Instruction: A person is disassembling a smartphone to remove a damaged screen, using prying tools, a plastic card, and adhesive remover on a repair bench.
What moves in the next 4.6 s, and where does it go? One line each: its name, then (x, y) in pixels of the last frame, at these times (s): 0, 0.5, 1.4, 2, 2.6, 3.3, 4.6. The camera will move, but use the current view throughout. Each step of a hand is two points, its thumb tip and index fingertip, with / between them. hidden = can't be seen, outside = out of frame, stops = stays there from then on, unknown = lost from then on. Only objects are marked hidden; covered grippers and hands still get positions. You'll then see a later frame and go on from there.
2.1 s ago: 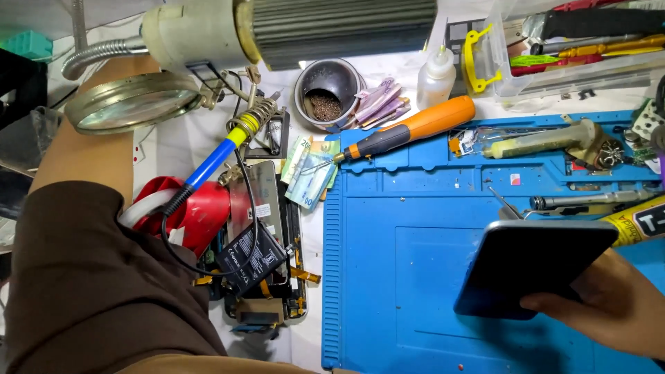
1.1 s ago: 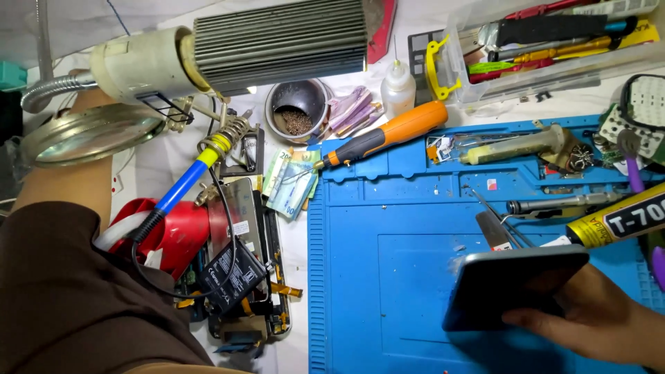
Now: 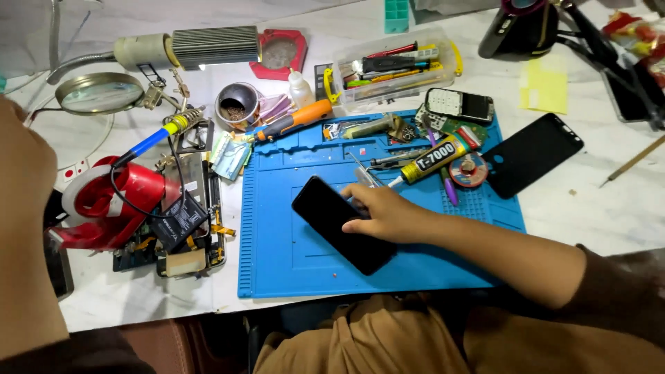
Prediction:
black smartphone: (343, 224) (327, 222) (327, 222) (327, 222) (327, 222) (315, 213) (353, 182)
thin SIM ejector pin: hidden hidden (260, 169) (244, 168) (245, 174) (254, 180) (259, 169)
left hand: (32, 135)/(35, 120) (153, 206)/(173, 203) (255, 167)/(256, 161) (242, 151)/(232, 156) (240, 161)/(242, 168) (249, 173)/(245, 178) (259, 173)/(255, 164)
right hand: (345, 226)/(339, 204) (464, 226)/(476, 205) (483, 203)/(502, 191) (393, 103)/(395, 72) (343, 51)/(366, 49) (304, 250)/(293, 196) (328, 171)/(319, 160)

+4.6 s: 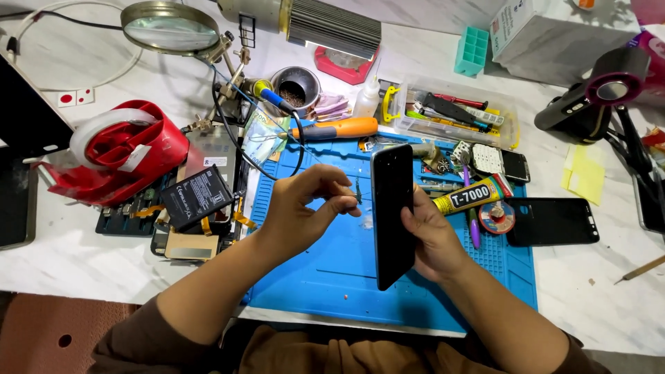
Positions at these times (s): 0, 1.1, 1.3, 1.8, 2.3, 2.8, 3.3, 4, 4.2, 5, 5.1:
black smartphone: (394, 215) (397, 210) (399, 205) (418, 197) (417, 191) (404, 205) (391, 214) (377, 216) (373, 218) (368, 220) (375, 215)
thin SIM ejector pin: (357, 192) (356, 194) (356, 194) (341, 172) hidden hidden hidden hidden hidden hidden hidden
left hand: (355, 196)/(356, 186) (346, 195)/(355, 194) (345, 194)/(356, 195) (327, 175)/(340, 174) (231, 119)/(229, 107) (349, 189)/(353, 172) (351, 196)/(343, 165) (338, 199)/(349, 164) (337, 200)/(350, 168) (330, 202)/(353, 181) (333, 198)/(353, 175)
right hand: (403, 207)/(394, 192) (401, 205)/(406, 202) (404, 208)/(411, 207) (419, 200)/(423, 198) (425, 187)/(425, 183) (413, 197)/(412, 187) (399, 215)/(401, 209) (387, 217)/(391, 217) (384, 220)/(387, 220) (383, 224)/(384, 222) (387, 218)/(391, 216)

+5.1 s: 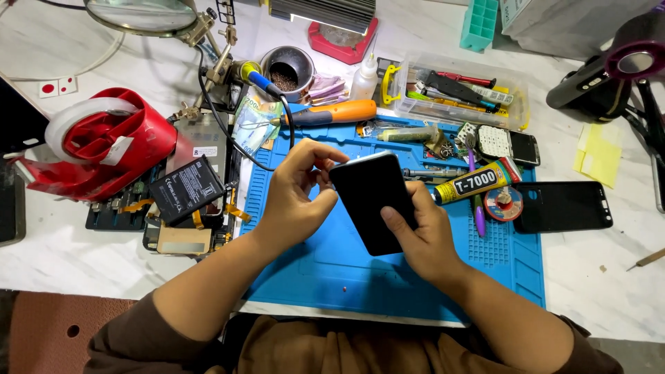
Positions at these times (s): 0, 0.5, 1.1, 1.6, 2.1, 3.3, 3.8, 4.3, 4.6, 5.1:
black smartphone: (374, 203) (374, 199) (388, 190) (390, 190) (403, 180) (370, 256) (367, 257) (368, 257) stops
SIM card tray: hidden hidden hidden (346, 173) (349, 175) (322, 186) (340, 194) (359, 204) (372, 210) (370, 204)
small SIM card: hidden hidden hidden hidden hidden (318, 209) hidden hidden hidden (392, 200)
left hand: (326, 186)/(346, 162) (327, 183)/(317, 181) (345, 170)/(340, 164) (337, 173)/(346, 159) (338, 172)/(351, 158) (313, 185)/(322, 184) (308, 199)/(310, 200) (328, 198)/(329, 202) (374, 209)/(372, 211) (365, 209)/(375, 194)
right hand: (385, 206)/(389, 205) (387, 203)/(390, 201) (397, 192)/(399, 191) (399, 189)/(399, 186) (411, 174)/(409, 168) (365, 243)/(365, 226) (361, 239)/(363, 228) (370, 228)/(367, 219) (377, 215)/(377, 212) (391, 202)/(391, 196)

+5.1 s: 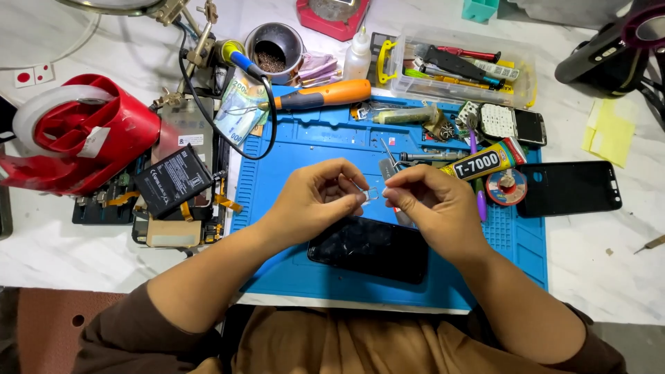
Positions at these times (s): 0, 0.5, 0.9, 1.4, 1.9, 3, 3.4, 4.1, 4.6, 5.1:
SIM card tray: (363, 193) (370, 205) (369, 211) (367, 203) (365, 198) (322, 161) stops
small SIM card: (386, 189) (375, 203) hidden hidden hidden hidden hidden hidden hidden hidden
left hand: (358, 199)/(369, 183) (363, 203)/(371, 199) (364, 209)/(369, 207) (361, 204)/(360, 200) (359, 199)/(357, 195) (324, 169)/(326, 157) (327, 169)/(330, 165) (330, 164)/(333, 158) (332, 165)/(335, 158) (333, 164)/(338, 158)
right hand: (385, 191)/(385, 185) (376, 204)/(376, 195) (374, 212)/(373, 201) (374, 205)/(377, 186) (381, 202)/(382, 179) (365, 259)/(361, 218) (369, 265)/(361, 224) (369, 262)/(362, 226) stops

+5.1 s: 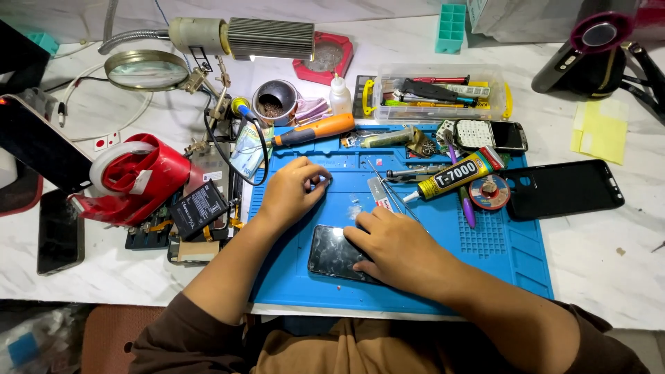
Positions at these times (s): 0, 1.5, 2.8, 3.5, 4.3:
black smartphone: (350, 256) (345, 262) (336, 175) (340, 173) (327, 180)
T-7000 glue tube: (457, 175) (457, 175) (457, 175) (457, 175) (434, 187)
left hand: (323, 184)/(327, 178) (335, 161)/(341, 161) (313, 162)/(360, 152) (340, 204)/(352, 147) (321, 155)/(332, 164)
right hand: (358, 265)/(350, 236) (362, 288)/(351, 250) (387, 168)/(392, 166) (466, 128)/(471, 123) (418, 180)/(417, 174)

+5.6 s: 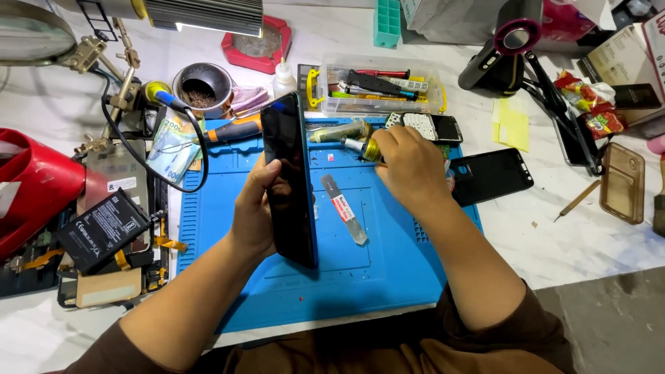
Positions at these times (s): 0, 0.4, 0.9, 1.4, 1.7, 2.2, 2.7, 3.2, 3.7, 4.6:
black smartphone: (290, 180) (299, 167) (294, 172) (302, 183) (309, 190) (322, 198) (323, 202) stops
flat metal opening tool with red label: (344, 209) (344, 209) (343, 205) (348, 195) (382, 158) (410, 188) (419, 219) (417, 225) (418, 236) (398, 228)
T-7000 glue tube: (390, 154) (394, 173) (389, 157) stops
left hand: (282, 161)/(288, 163) (307, 153)/(297, 151) (308, 154)/(300, 150) (309, 160)/(304, 152) (312, 169)/(309, 157) (325, 194)/(332, 173) (326, 201)/(317, 181) (327, 203)/(323, 192) (334, 206)/(328, 193) (327, 195)/(321, 188)
right hand: (386, 164)/(379, 147) (360, 180)/(364, 157) (345, 217)/(345, 192) (356, 203)/(347, 184) (371, 175)/(362, 161) (384, 183)/(407, 171) (387, 213)/(393, 203) (381, 217)/(384, 208) (384, 224)/(384, 216) (373, 219)/(370, 215)

